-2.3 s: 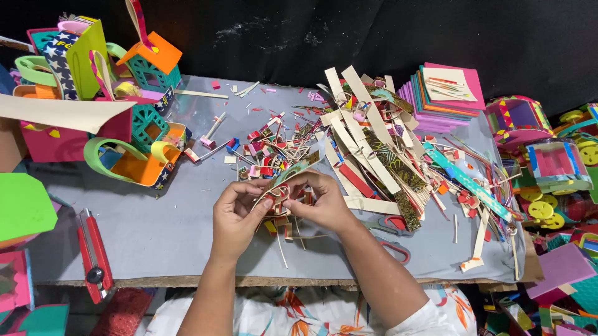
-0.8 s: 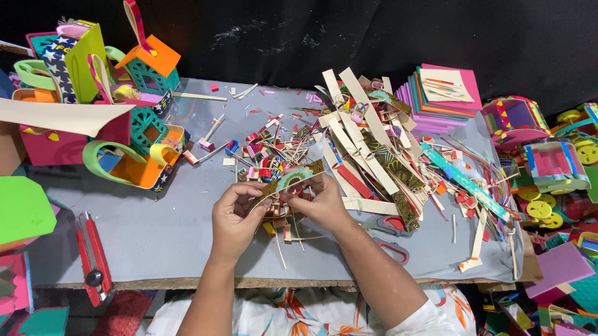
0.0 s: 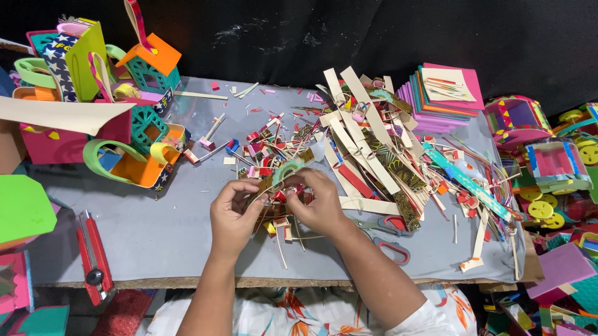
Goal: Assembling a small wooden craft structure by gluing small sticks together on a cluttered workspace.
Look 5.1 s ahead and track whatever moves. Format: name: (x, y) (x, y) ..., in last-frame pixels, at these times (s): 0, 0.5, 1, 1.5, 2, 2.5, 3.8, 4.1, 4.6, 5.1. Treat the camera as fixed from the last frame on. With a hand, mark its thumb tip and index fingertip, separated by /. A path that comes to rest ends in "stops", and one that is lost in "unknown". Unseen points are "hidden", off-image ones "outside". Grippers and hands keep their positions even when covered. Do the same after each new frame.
brown strip with teal pattern: (285, 172) (263, 164) (280, 174) (294, 187) (269, 171) (273, 179) (388, 92) (388, 92) hidden hidden
left hand: (267, 196)/(256, 192) (252, 188)/(243, 185) (269, 196)/(258, 190) (266, 196)/(259, 191) (241, 189)/(233, 186) (246, 191)/(238, 188) (200, 176)/(198, 174) stops
right hand: (286, 189)/(284, 182) (290, 180)/(286, 174) (281, 189)/(282, 181) (278, 205)/(278, 200) (297, 175)/(301, 176) (292, 178)/(289, 171) (396, 133)/(398, 129) (355, 179)/(380, 153) (358, 192)/(377, 169) (372, 169)/(380, 162)

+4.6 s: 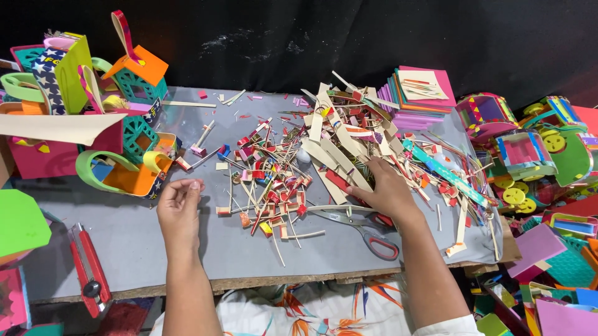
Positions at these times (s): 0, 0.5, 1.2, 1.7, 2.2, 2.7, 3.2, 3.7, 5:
cream strip with orange and pink face: (324, 156) (324, 156) (291, 152) (231, 193) (203, 196) (201, 196) (205, 189) (224, 189) (194, 186)
small white glue bottle: (303, 157) (303, 157) (303, 157) (303, 157) (301, 167) (294, 170) (299, 160) (306, 151) (307, 149)
left hand: (197, 182)/(195, 179) (198, 181)/(196, 179) (209, 183)/(216, 180) (227, 189)/(226, 195) (196, 190)/(198, 193) (189, 187)/(192, 196) (198, 183)/(194, 187) (216, 186)/(209, 187) (188, 187)/(181, 179)
right hand: (348, 188)/(364, 166) (360, 166)/(366, 159) (307, 177)/(307, 174) (269, 188)/(269, 186) (313, 176)/(290, 170) (295, 175)/(285, 169) (298, 168)/(292, 155) (303, 161)/(300, 152) (305, 164)/(312, 145)

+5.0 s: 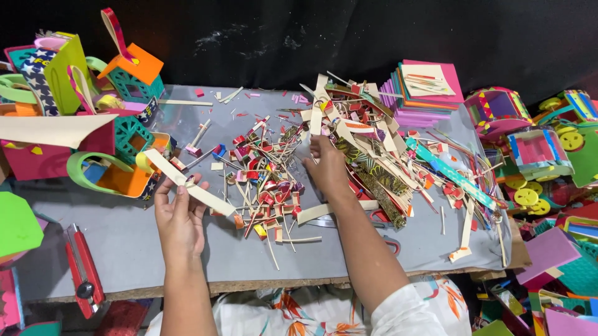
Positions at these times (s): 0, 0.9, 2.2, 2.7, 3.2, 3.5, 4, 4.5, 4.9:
cream strip with orange and pink face: (190, 186) (193, 181) (256, 196) (233, 190) (231, 195) (235, 188) (242, 183) (245, 179) (226, 179)
small white glue bottle: (305, 147) (302, 149) (302, 149) (302, 149) (302, 149) (302, 149) (271, 184) (263, 197) (269, 190)
small red and purple piece: hidden (305, 165) (269, 199) (243, 192) (234, 193) (238, 196) (251, 190) (241, 189) (233, 188)
left hand: (181, 187)/(175, 179) (191, 186)/(185, 178) (259, 202)/(249, 189) (238, 201)/(227, 192) (232, 200)/(224, 188) (235, 203)/(229, 189) (249, 193)/(240, 179) (240, 189)/(242, 176) (223, 188)/(221, 177)
right hand: (304, 162)/(311, 143) (307, 167)/(304, 164) (269, 199)/(270, 195) (302, 166)/(299, 163) (305, 165)/(316, 140) (300, 157)/(305, 147) (266, 193)/(266, 186) (263, 210)/(259, 195) (266, 205)/(261, 191)

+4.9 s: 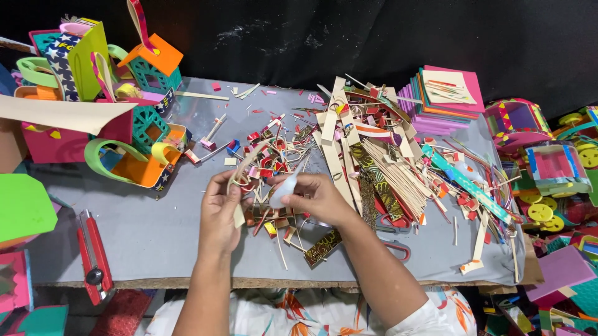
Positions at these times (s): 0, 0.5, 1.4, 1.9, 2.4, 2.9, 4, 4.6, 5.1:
cream strip with orange and pink face: (239, 175) (224, 176) (242, 181) (248, 181) stops
small white glue bottle: (284, 189) (303, 180) (313, 170) stops
small red and purple piece: (246, 185) (232, 185) (246, 189) (247, 191) hidden hidden hidden hidden hidden
left hand: (235, 184)/(234, 172) (221, 183)/(218, 174) (237, 186)/(235, 179) (239, 187)/(236, 180) stops
right hand: (278, 204)/(274, 189) (306, 193)/(300, 177) (307, 172)/(312, 162) (306, 173)/(311, 166) (307, 173)/(312, 169) stops

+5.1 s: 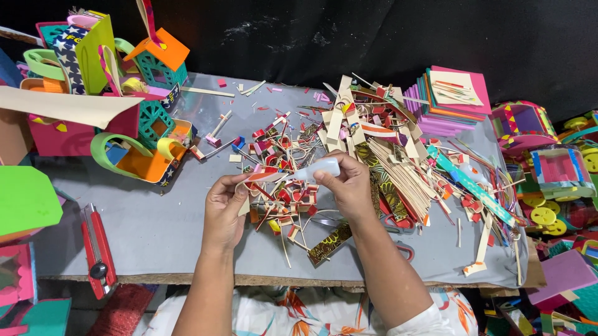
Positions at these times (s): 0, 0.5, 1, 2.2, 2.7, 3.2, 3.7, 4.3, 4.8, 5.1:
cream strip with orange and pink face: (257, 178) (256, 177) (256, 178) (262, 182) (263, 182) (262, 182) (243, 173) (255, 172) (263, 171) (276, 176)
small white glue bottle: (319, 170) (318, 170) (318, 170) (321, 171) (320, 171) (322, 169) (323, 150) stops
left hand: (246, 185)/(244, 177) (247, 185)/(244, 176) (246, 185)/(243, 177) (248, 187)/(246, 180) (248, 187)/(247, 180) (246, 187)/(246, 180) (233, 183)/(230, 176) (243, 185)/(241, 177) (246, 183)/(245, 175) (255, 186)/(255, 178)
right hand: (313, 173)/(320, 169) (312, 174)/(318, 169) (313, 175)/(319, 171) (312, 174)/(320, 172) (311, 175)/(319, 172) (314, 173)/(322, 171) (320, 159)/(336, 143) (319, 161)/(331, 131) (297, 179)/(301, 172) (285, 198)/(293, 194)

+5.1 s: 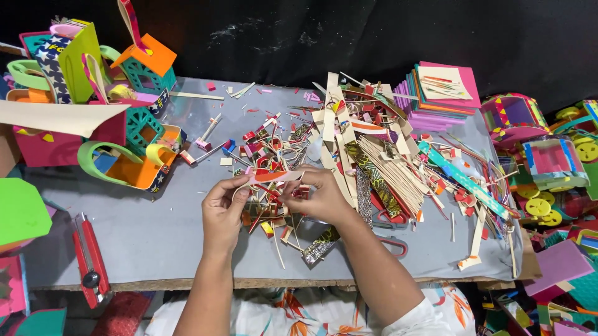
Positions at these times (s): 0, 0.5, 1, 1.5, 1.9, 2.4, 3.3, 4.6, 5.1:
cream strip with orange and pink face: (267, 177) (266, 178) (271, 188) stops
right hand: (277, 199)/(285, 195) (273, 197)/(270, 186) (271, 199)/(271, 190) (271, 199)/(272, 192) (269, 199)/(271, 192) (270, 200)/(273, 192) (271, 200)/(272, 198) stops

